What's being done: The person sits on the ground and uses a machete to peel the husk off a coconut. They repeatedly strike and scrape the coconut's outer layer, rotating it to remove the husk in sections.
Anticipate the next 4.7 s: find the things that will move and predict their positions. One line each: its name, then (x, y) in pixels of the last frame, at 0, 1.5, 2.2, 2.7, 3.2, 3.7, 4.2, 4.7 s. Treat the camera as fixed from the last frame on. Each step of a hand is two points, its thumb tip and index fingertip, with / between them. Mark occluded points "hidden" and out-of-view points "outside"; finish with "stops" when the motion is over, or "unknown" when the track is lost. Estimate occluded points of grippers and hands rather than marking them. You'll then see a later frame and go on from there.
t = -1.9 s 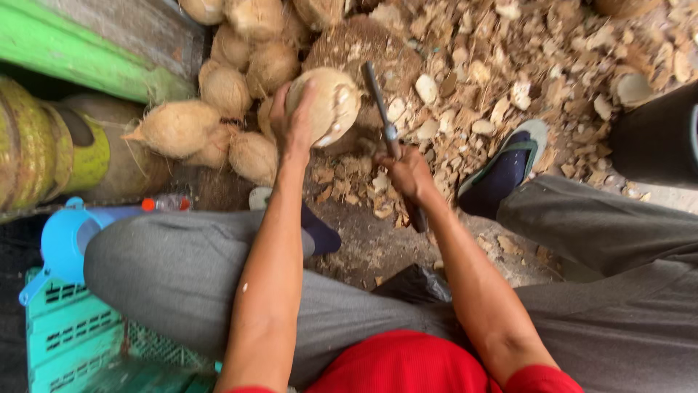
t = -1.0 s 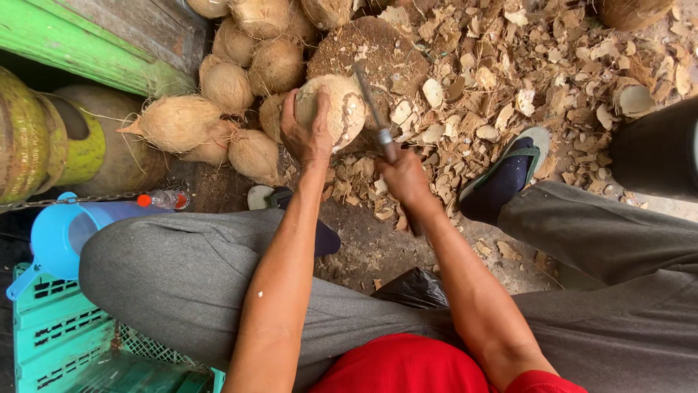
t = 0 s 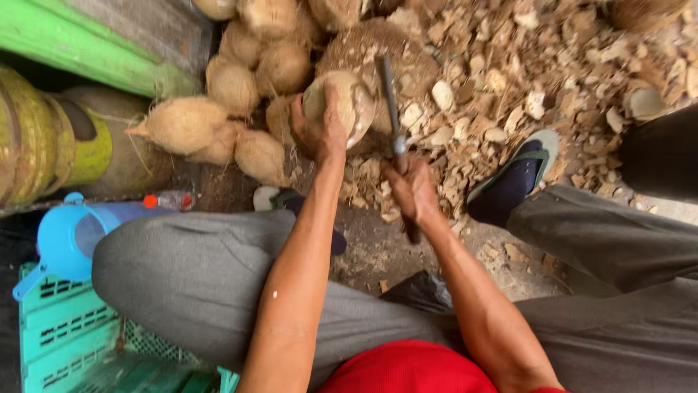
partly peeled coconut: (338, 109) (353, 97) (355, 101) (357, 102) (344, 108) (338, 107) (345, 113) (341, 107)
machete with wooden handle: (398, 144) (419, 138) (444, 126) (415, 141) (402, 142) (394, 149) (401, 145) (413, 128)
left hand: (331, 81)/(297, 91) (347, 56)/(340, 69) (355, 63)/(337, 69) (359, 64)/(344, 70) (329, 88)/(319, 75) (339, 85)/(321, 72) (339, 72)/(319, 72) (340, 81)/(329, 80)
right hand: (383, 163)/(392, 179) (398, 160)/(394, 171) (405, 144)/(411, 166) (394, 156)/(391, 165) (378, 168)/(390, 183) (382, 172)/(394, 187) (385, 161)/(392, 176) (389, 157)/(393, 169)

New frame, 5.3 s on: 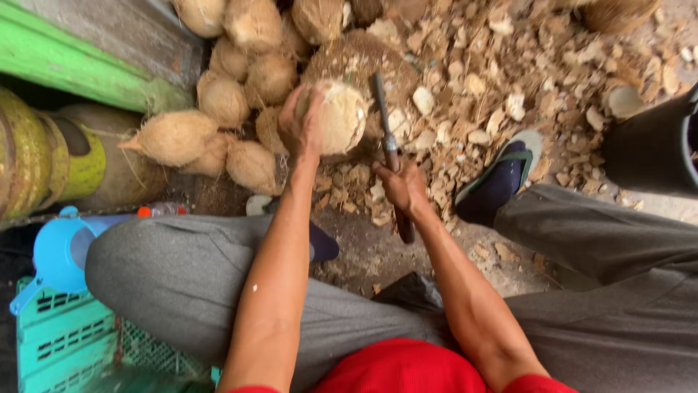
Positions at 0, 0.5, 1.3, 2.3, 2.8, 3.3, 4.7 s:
partly peeled coconut: (330, 117) (332, 119) (332, 120) (334, 103) (334, 110) (333, 98) (328, 112)
machete with wooden handle: (389, 146) (385, 146) (383, 148) (382, 140) (389, 138) (395, 128) (387, 131)
left hand: (325, 91)/(310, 85) (327, 80)/(310, 79) (328, 89)/(312, 88) (318, 65)/(319, 84) (318, 73)/(316, 79) (306, 82)/(307, 80) (312, 85)/(297, 89)

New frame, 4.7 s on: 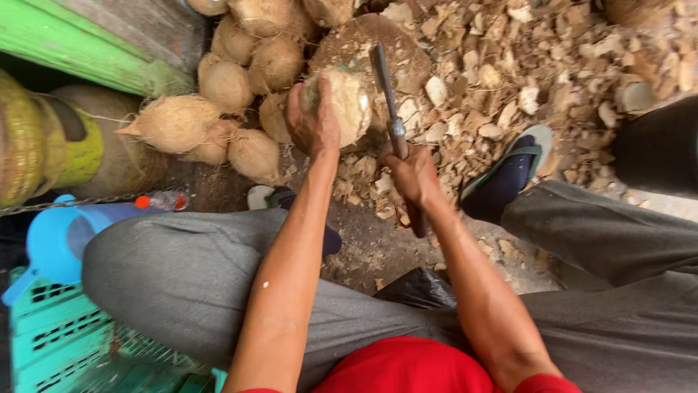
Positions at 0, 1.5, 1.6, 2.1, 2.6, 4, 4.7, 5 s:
partly peeled coconut: (336, 108) (348, 105) (351, 118) (353, 115) (349, 108) (353, 109) (347, 118) (343, 112)
machete with wooden handle: (397, 131) (402, 134) (399, 145) (402, 135) (404, 138) (403, 136) (401, 153) (425, 130)
left hand: (322, 79)/(304, 81) (349, 85)/(330, 102) (352, 81)/(317, 73) (340, 79)/(336, 79) (332, 75)/(323, 81) (355, 76)/(335, 83) (344, 100)/(322, 83) (335, 96)/(319, 84)
right hand: (388, 162)/(386, 170) (385, 164)/(393, 175) (383, 164)/(396, 178) (391, 161)/(400, 177) (392, 164)/(400, 180) (395, 158)/(402, 177) (377, 178)/(386, 190) (399, 163)/(407, 181)

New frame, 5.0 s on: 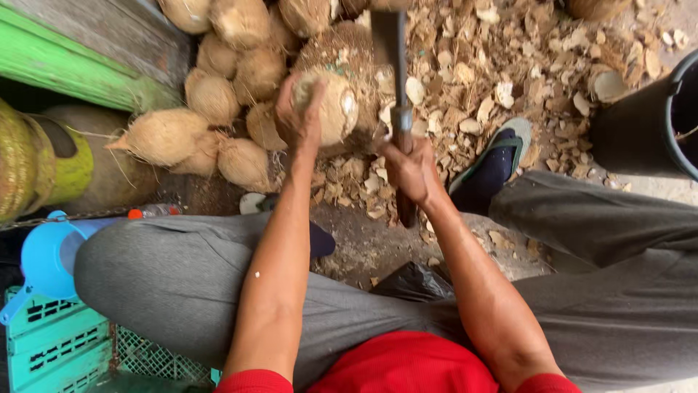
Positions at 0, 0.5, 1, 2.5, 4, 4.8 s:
partly peeled coconut: (324, 108) (324, 105) (327, 108) (314, 104) (331, 88) (331, 103)
machete with wooden handle: (401, 118) (395, 113) (394, 137) (385, 136) (416, 99) (386, 134)
left hand: (314, 93)/(299, 84) (320, 81)/(312, 77) (320, 74)/(308, 73) (304, 74)/(285, 69) (316, 63)/(315, 68) (323, 69)/(318, 70)
right hand: (380, 152)/(389, 168) (375, 146)/(382, 164) (373, 148)/(377, 160) (373, 155)/(380, 162) (383, 129)/(388, 151) (373, 145)/(381, 160)

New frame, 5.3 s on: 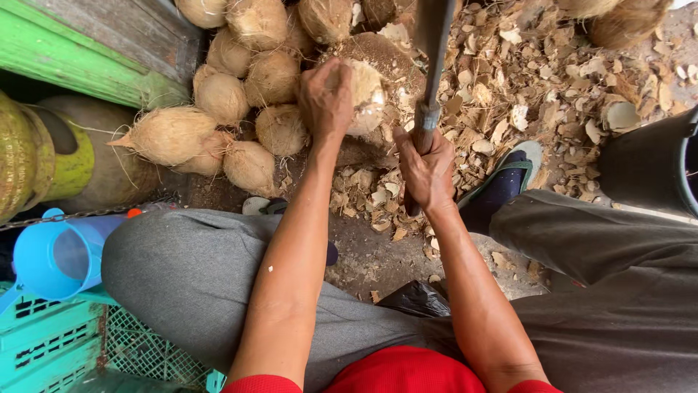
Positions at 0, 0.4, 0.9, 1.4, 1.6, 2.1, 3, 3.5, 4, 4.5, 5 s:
partly peeled coconut: (349, 98) (332, 106) (343, 96) (346, 103) (342, 99) (343, 113) (345, 107) (345, 107) (348, 104) (342, 111) (343, 117)
machete with wooden handle: (428, 111) (390, 130) (412, 116) (407, 130) (403, 133) (395, 141) (408, 130) (400, 137) (395, 149) (425, 132) (399, 142)
left hand: (346, 68)/(335, 67) (321, 68)/(324, 72) (340, 72)/(336, 83) (343, 70)/(335, 70) (336, 68)/(332, 68) (343, 88)/(324, 74) (344, 85)/(328, 73) (347, 85)/(334, 73) (345, 85)/(333, 74) (353, 122)/(335, 80) (336, 74)/(327, 80)
right hand: (400, 137)/(408, 156) (381, 150)/(390, 166) (391, 143)/(399, 160) (386, 144)/(398, 160) (392, 151)/(391, 159) (381, 163)/(395, 180) (388, 158)/(395, 172) (387, 159)/(395, 174) (385, 176)/(389, 187) (407, 155)/(406, 168) (385, 162)/(391, 178)

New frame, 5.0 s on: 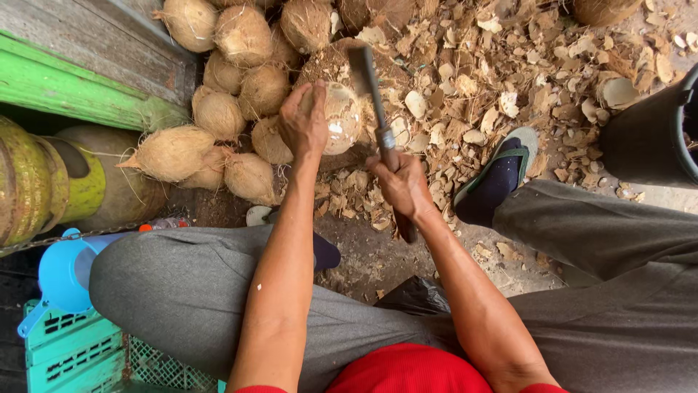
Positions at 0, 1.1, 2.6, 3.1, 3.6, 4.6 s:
partly peeled coconut: (328, 118) (328, 111) stops
machete with wooden handle: (385, 139) (378, 135) (386, 136) (379, 139) (380, 142) (404, 119)
left hand: (316, 75)/(310, 82) (323, 73)/(313, 78) (330, 80)/(304, 73) (333, 82)/(305, 83) (337, 79)/(301, 74) (332, 82)/(304, 79)
right hand: (373, 159)/(380, 175) (368, 159)/(372, 175) (375, 167)/(373, 173) (368, 161)/(368, 174) (365, 160)/(365, 172) (388, 141)/(385, 152)

